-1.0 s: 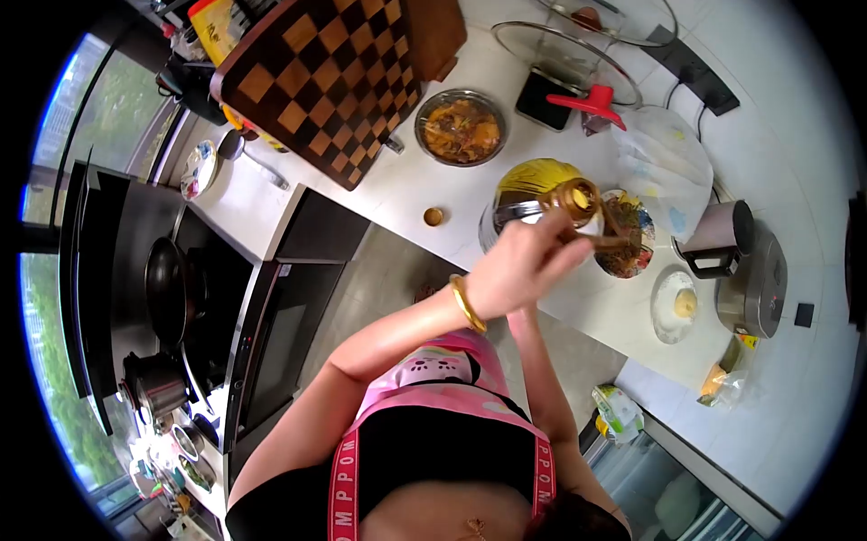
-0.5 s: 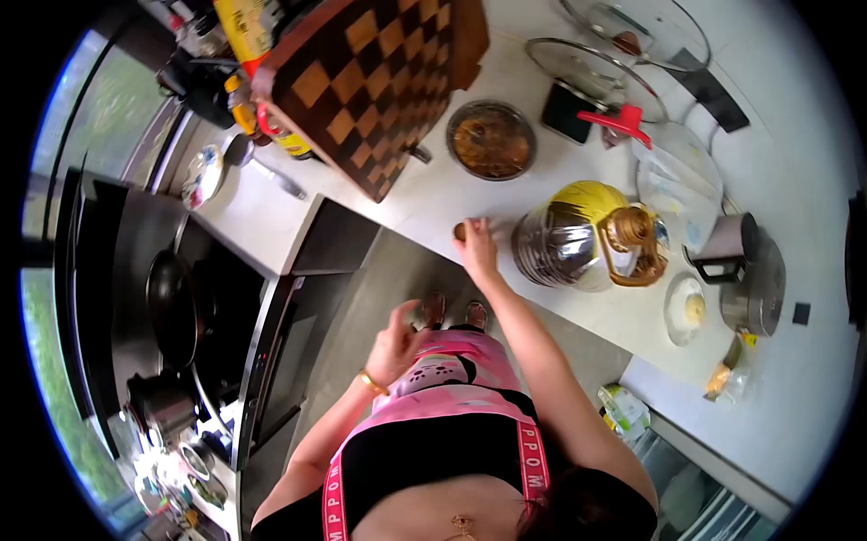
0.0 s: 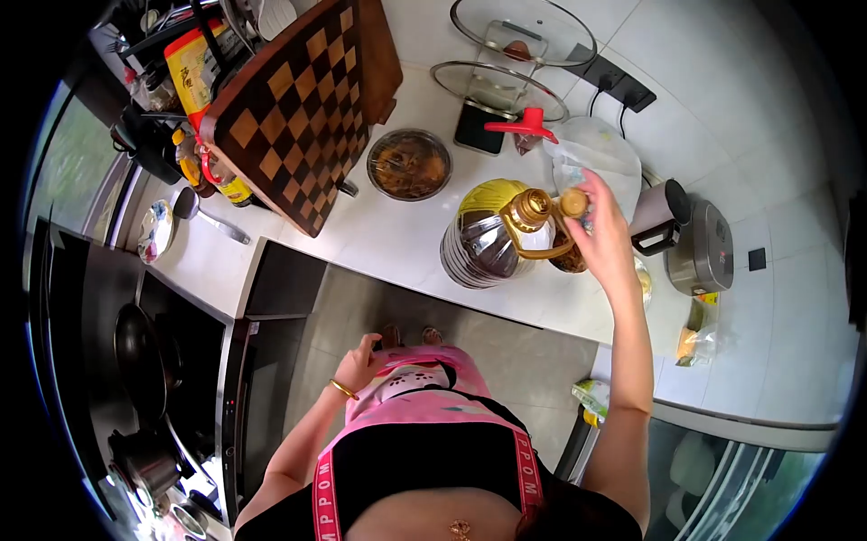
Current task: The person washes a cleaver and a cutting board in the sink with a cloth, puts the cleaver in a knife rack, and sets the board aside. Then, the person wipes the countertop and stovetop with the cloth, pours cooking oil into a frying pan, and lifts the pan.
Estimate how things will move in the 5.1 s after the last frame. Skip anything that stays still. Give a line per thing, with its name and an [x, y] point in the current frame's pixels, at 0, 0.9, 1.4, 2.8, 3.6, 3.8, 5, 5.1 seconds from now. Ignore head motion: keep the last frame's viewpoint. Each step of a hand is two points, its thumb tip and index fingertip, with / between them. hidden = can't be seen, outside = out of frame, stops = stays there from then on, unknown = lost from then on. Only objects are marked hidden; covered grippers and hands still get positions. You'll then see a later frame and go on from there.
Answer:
large cooking oil jug: [496, 231] [496, 231] [496, 231] [502, 248] [623, 423] [613, 428] [618, 451] [618, 451]
small gold bottle cap: [574, 203] [567, 273] [624, 226] [600, 292] hidden hidden hidden hidden
left hand: [384, 360]/[378, 340] [412, 418]/[399, 408] [317, 430]/[311, 430] [332, 415]/[319, 408] [421, 327]/[423, 319] [455, 364]/[451, 358] [484, 488]/[482, 487] [467, 495]/[467, 493]
right hand: [577, 217]/[600, 171] [575, 241]/[564, 217] [629, 218]/[623, 185] [500, 231]/[514, 215] [632, 413]/[620, 421] [603, 423]/[596, 429] [577, 429]/[575, 427] [575, 426]/[573, 424]

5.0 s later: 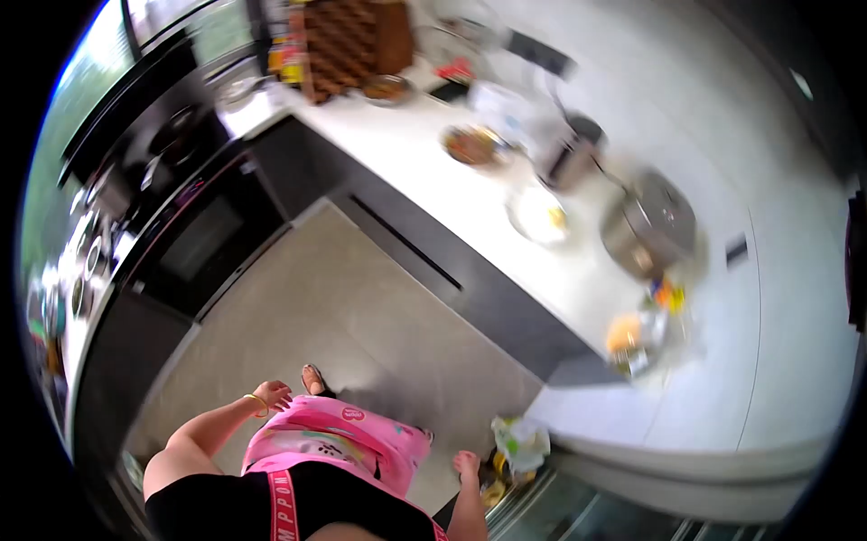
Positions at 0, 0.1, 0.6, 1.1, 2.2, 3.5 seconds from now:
black frying pan with silver handle: [180, 131] [180, 131] [180, 131] [180, 131] [222, 154] [223, 153]
left hand: [287, 391]/[289, 395] [272, 399]/[276, 402] [218, 390]/[223, 393] [158, 237]/[166, 238] [174, 181]/[175, 190] [174, 181]/[178, 189]
right hand: [460, 453]/[460, 451] [455, 439]/[455, 437] [291, 293]/[289, 295] [190, 214]/[191, 228] [172, 175]/[175, 181] [172, 173]/[175, 178]

